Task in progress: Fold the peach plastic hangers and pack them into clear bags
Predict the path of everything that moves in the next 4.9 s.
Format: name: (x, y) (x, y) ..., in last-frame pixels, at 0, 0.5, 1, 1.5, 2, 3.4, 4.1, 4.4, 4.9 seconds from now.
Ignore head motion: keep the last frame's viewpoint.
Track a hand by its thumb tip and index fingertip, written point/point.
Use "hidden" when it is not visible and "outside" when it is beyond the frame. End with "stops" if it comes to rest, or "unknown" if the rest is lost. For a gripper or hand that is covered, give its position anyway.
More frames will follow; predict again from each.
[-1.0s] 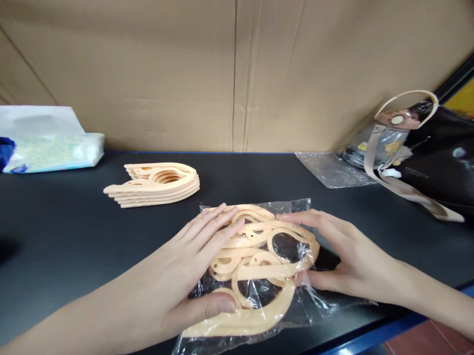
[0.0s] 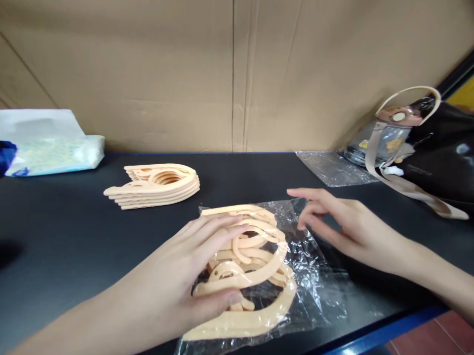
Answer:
peach folded hanger: (238, 254) (240, 251) (243, 249) (245, 252) (246, 251) (244, 245) (245, 244) (249, 240) (245, 238)
clear bag of peach hangers: (256, 272) (257, 266) (260, 264) (263, 264) (261, 262) (257, 264) (264, 260) (266, 258) (270, 259)
left hand: (239, 288)/(254, 229) (235, 274)/(252, 219) (224, 272)/(256, 212) (221, 276)/(250, 218) (224, 274)/(246, 218) (216, 226)/(229, 196) (220, 244)/(243, 204) (297, 294)/(297, 239) (325, 322)/(310, 255)
right hand: (308, 218)/(286, 195) (317, 194)/(301, 201) (317, 206)/(304, 215) (301, 231)/(283, 230) (286, 272)/(268, 226) (286, 253)/(275, 231) (318, 199)/(306, 197) (314, 194)/(304, 186) (304, 203)/(293, 183)

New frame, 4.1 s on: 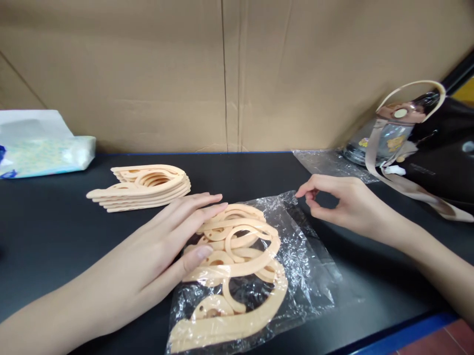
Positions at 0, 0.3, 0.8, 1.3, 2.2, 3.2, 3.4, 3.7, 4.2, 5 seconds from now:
peach folded hanger: (231, 251) (236, 246) (234, 244) (240, 246) (241, 245) (236, 248) (235, 248) (235, 247) (235, 248) (236, 216)
clear bag of peach hangers: (250, 268) (255, 266) (260, 266) (252, 271) (250, 272) (241, 272) (239, 271) (239, 271) (240, 271) (244, 228)
left hand: (205, 251)/(230, 209) (284, 307)/(287, 246) (313, 339)/(301, 262) (278, 277)/(301, 241) (299, 321)/(299, 307) outside/(289, 314) unknown
right hand: (313, 202)/(300, 200) (308, 197)/(299, 188) (296, 206)/(286, 185) (290, 230)/(277, 208) (277, 230)/(268, 221) (285, 274)/(270, 242) (286, 277)/(266, 241) (287, 279)/(269, 245) (286, 275)/(271, 248) (290, 245)/(272, 216)

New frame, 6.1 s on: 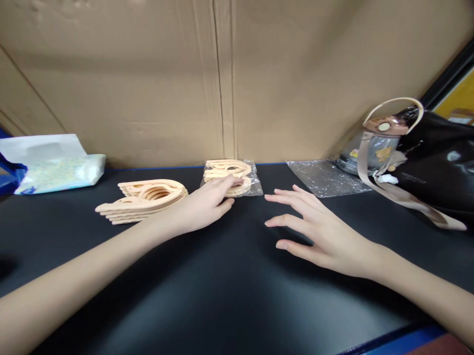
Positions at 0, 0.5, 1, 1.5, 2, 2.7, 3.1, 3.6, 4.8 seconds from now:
clear plastic bag: (326, 177) (326, 177) (324, 213) (306, 288) (253, 277) (243, 273) (241, 275) (239, 274) hidden
left hand: (232, 199)/(242, 182) (178, 194)/(181, 161) (232, 272)/(258, 251) (245, 290)/(260, 269) (223, 273)/(241, 238) (220, 285)/(231, 230) (195, 338)/(222, 239) outside/(222, 231) unknown
right hand: (280, 242)/(268, 228) (290, 215)/(284, 200) (318, 186)/(334, 206) (310, 212)/(310, 215) (296, 246)/(295, 250) (281, 265)/(255, 238) (282, 275)/(250, 243) (278, 292)/(247, 243) (280, 202)/(269, 193)

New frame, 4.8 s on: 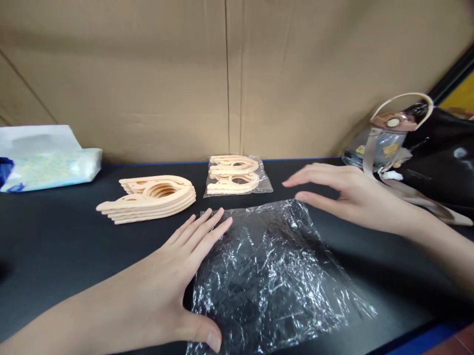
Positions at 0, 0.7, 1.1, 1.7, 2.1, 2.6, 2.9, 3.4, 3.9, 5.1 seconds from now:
peach folded hanger: (150, 190) (148, 191) (155, 176) (345, 218) (311, 232) (326, 236) (295, 236) (283, 235) (250, 233) (230, 239)
right hand: (299, 198)/(285, 189) (139, 218)/(136, 172) (163, 200)/(152, 154) (351, 229)/(333, 199) (324, 255)/(301, 214) (338, 261)/(315, 213) (308, 264)/(286, 216) (315, 246)/(302, 218) (281, 239)/(275, 210) (290, 235)/(272, 198)

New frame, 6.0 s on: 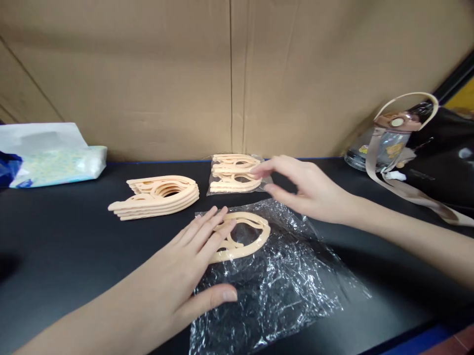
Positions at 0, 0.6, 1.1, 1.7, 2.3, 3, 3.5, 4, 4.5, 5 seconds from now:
peach folded hanger: (156, 190) (154, 193) (237, 182) (337, 255) (302, 270) (269, 289) (249, 289) (243, 288) stops
left hand: (230, 287)/(236, 223) (233, 305)/(240, 229) (229, 308)/(239, 228) (231, 305)/(243, 227) (222, 354)/(241, 234) (235, 339)/(243, 235) (241, 349)/(243, 236) (239, 354)/(243, 235) outside/(250, 243) outside/(252, 241)
right hand: (270, 186)/(252, 177) (145, 213)/(142, 169) (245, 199)/(222, 151) (358, 270)/(313, 230) (342, 278)/(310, 229) (316, 284)/(297, 247) (294, 291)/(275, 250) (287, 290)/(273, 238) (311, 204)/(298, 191) (173, 217)/(163, 170)

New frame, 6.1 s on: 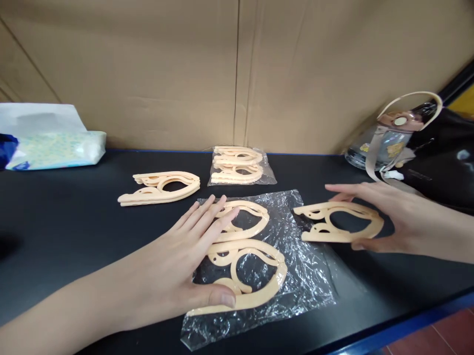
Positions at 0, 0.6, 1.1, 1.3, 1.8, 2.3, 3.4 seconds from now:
clear plastic bag: (259, 261) (263, 260) (266, 257) (265, 256) (265, 253) (263, 256) (261, 258)
peach folded hanger: (240, 275) (243, 273) (248, 271) (249, 271) (248, 272) (247, 275) (246, 275)
peach folded hanger: (338, 222) (274, 217) (257, 217) (243, 217) (241, 220) (238, 220) (236, 221)
left hand: (226, 294)/(235, 206) (230, 269)/(233, 205) (214, 230)/(224, 189) (221, 233)/(225, 191) (228, 237)/(226, 189) (228, 238)/(229, 188) (219, 240)/(233, 204)
right hand: (348, 236)/(327, 189) (288, 239)/(279, 189) (290, 223)/(280, 184) (275, 221)/(271, 188) (275, 223)/(269, 193) (271, 221)/(265, 190) (271, 220)/(263, 194)

